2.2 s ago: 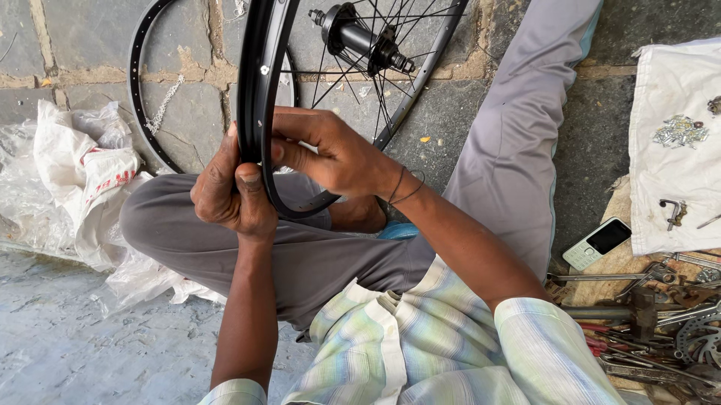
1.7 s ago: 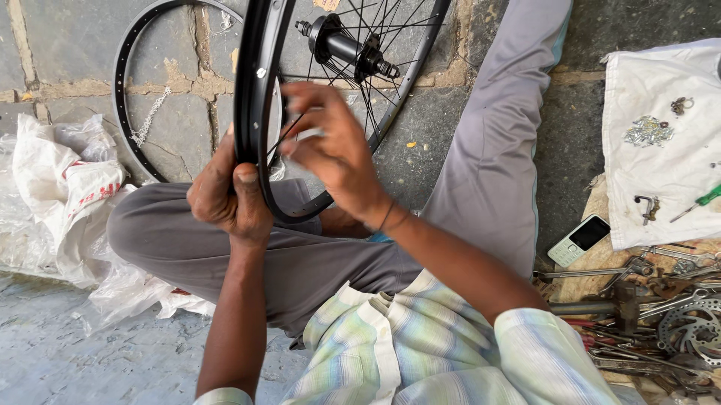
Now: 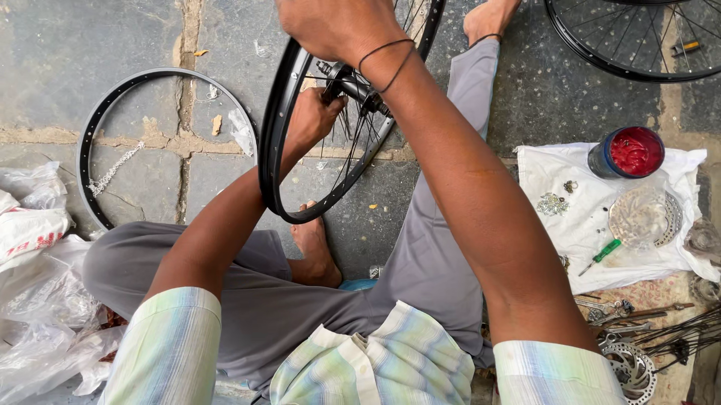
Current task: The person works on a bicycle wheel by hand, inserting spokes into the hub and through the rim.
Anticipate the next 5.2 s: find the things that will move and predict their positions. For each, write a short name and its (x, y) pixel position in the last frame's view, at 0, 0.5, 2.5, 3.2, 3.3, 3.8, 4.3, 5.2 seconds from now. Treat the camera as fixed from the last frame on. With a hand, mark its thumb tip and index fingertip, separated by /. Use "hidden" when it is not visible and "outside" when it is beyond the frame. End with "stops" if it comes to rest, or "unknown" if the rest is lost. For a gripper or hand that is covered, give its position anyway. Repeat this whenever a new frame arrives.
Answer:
black bicycle wheel with hub and spokes: (351, 88) (344, 85) (324, 77) (351, 84) (352, 83) (334, 76) (335, 84) (334, 105)
left hand: (344, 100)/(330, 109) (312, 112)/(307, 111) (329, 137)/(308, 124) (352, 129)/(327, 99) (350, 128)/(327, 97) (344, 123)/(324, 103) (337, 133)/(312, 110) (323, 136)/(309, 118)
right hand: (304, 2)/(311, 14) (312, 12)/(320, 22) (329, 38)/(344, 55) (388, 119)/(377, 134) (384, 121)/(374, 135) (368, 139)/(375, 124) (347, 120)/(358, 124) (535, 164)/(544, 158)

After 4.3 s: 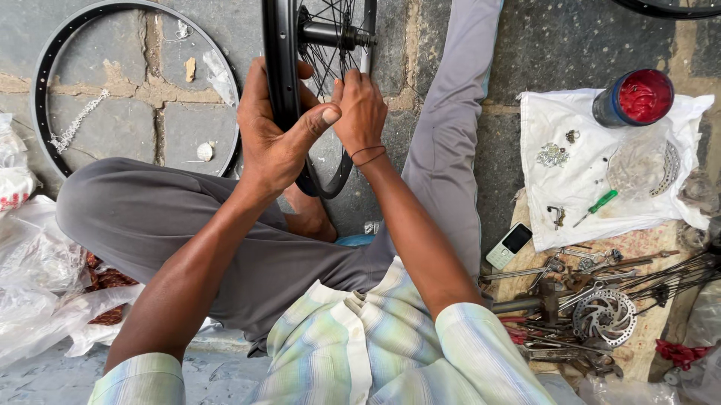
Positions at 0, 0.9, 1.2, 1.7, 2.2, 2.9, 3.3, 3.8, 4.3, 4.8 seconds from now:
black bicycle wheel with hub and spokes: (327, 39) (330, 70) (333, 57) (337, 58) (330, 83) (320, 89) (347, 72) (372, 60) stops
left hand: (337, 108)/(304, 77) (318, 109)/(299, 86) (317, 102)/(306, 112) (396, 112)/(357, 89) (398, 110)/(368, 92) (388, 121)/(361, 99) (326, 110)/(317, 64) (298, 131)/(296, 87) (286, 129)/(283, 85) (288, 130)/(283, 90)
right hand: (338, 81)/(350, 86) (537, 130)/(546, 123) (574, 180)/(578, 174) (545, 126)/(542, 120) (360, 90)/(347, 34) (381, 98)/(390, 92) (359, 110)/(341, 98) (295, 125)/(275, 135) (298, 121)/(262, 126) (313, 130)/(293, 120)

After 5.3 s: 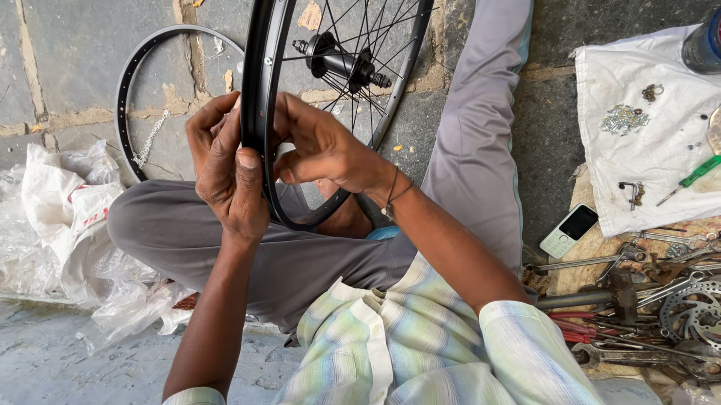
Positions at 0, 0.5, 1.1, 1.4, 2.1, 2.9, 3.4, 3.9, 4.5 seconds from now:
black bicycle wheel with hub and spokes: (338, 64) (332, 58) (310, 65) (284, 70) (274, 94) (276, 95) (320, 73) (345, 57) (350, 55)
left hand: (250, 154)/(245, 109) (319, 184)/(278, 151) (313, 129)/(276, 119) (350, 133)/(311, 109) (343, 138)/(305, 106) (323, 135)/(315, 121) (272, 145)/(258, 104) (253, 146)/(244, 105) (251, 144)/(241, 100)
right hand: (281, 161)/(264, 138) (331, 113)/(331, 85) (644, 142)/(653, 144) (633, 145)/(650, 152) (283, 129)/(232, 96) (346, 90)/(352, 78) (301, 140)/(282, 125) (275, 144)/(248, 133) (279, 147)/(255, 128)

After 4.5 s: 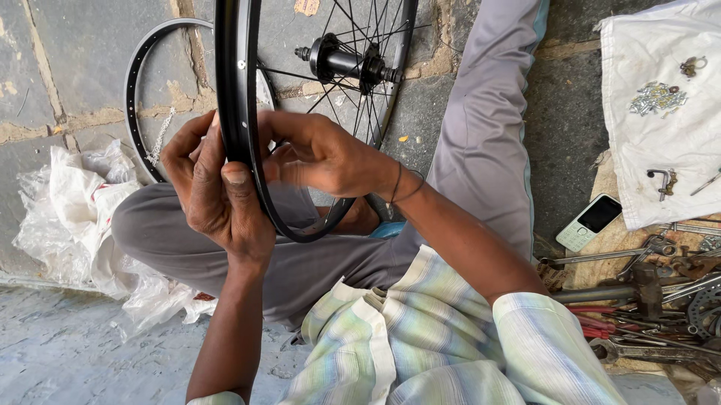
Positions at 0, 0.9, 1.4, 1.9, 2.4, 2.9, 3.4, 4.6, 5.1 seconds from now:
black bicycle wheel with hub and spokes: (332, 64) (325, 67) (305, 63) (310, 26) (297, 13) (296, 12) (260, 26) (273, 25) (265, 49)
left hand: (235, 165)/(223, 120) (230, 160)/(217, 120) (229, 188)/(214, 148) (314, 158)/(284, 120) (293, 125)/(256, 93) (283, 120)/(249, 75) (258, 119)/(211, 26) (302, 117)/(251, 96) (339, 149)/(297, 99)
right hand: (266, 163)/(242, 144) (264, 152)/(239, 139) (309, 136)/(314, 107) (360, 102)/(362, 116) (347, 54)/(353, 45) (337, 85)/(350, 41) (293, 80)/(292, 69) (698, 90)/(712, 95) (645, 3)/(639, 21)

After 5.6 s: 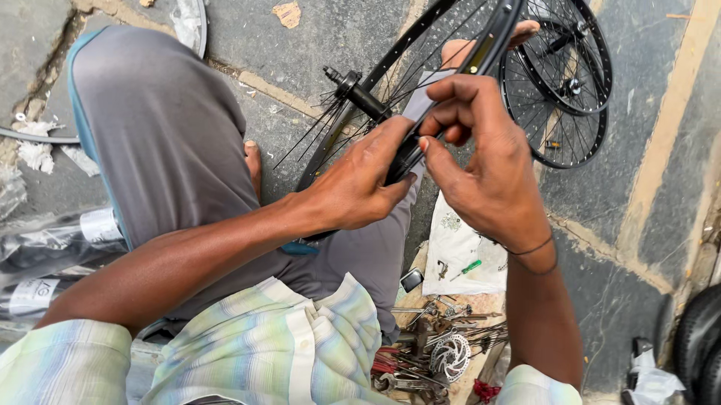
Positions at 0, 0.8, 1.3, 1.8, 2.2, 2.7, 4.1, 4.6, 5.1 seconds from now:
black bicycle wheel with hub and spokes: (394, 104) (381, 105) (376, 101) (411, 101) (418, 103) (421, 105) (419, 70) (408, 63) (396, 79)
left hand: (411, 180)/(408, 136) (409, 183)/(412, 147) (413, 167)/(395, 147) (377, 132)/(381, 93) (355, 131)/(355, 103) (349, 130)/(347, 100) (375, 128)/(371, 81) (396, 150)/(387, 83) (418, 151)/(406, 120)
right hand: (420, 136)/(439, 87) (425, 145)/(437, 109) (464, 124)/(461, 121) (379, 130)/(355, 122) (347, 141)/(332, 126) (374, 151)/(349, 128) (453, 239)/(462, 240) (458, 226)/(460, 232) (441, 124)/(449, 104)

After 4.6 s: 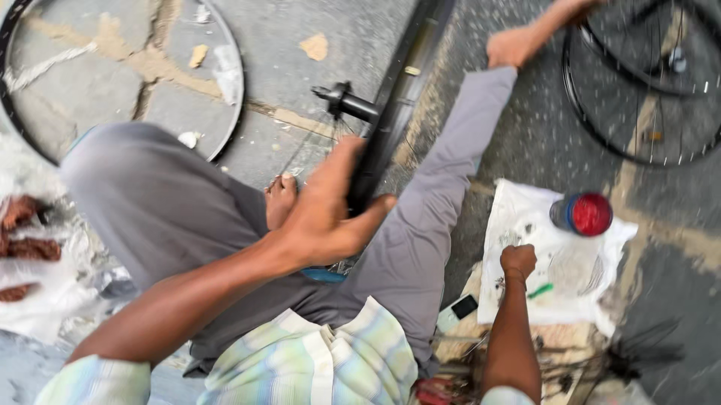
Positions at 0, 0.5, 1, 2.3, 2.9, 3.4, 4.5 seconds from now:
black bicycle wheel with hub and spokes: (377, 107) (362, 129) (348, 131) (415, 124) (413, 126) (411, 121) (407, 121)
left hand: (382, 197)/(355, 134) (400, 200)/(379, 171) (396, 199)/(382, 163) (325, 191)/(324, 147) (324, 191)/(320, 146) (327, 189)/(320, 142) (333, 191)/(327, 140)
right hand: (513, 240)/(518, 247) (401, 182)/(404, 161) (385, 185)/(386, 144) (354, 203)/(343, 167) (349, 204)/(342, 158) (329, 202)/(319, 168) (317, 187)/(298, 177)

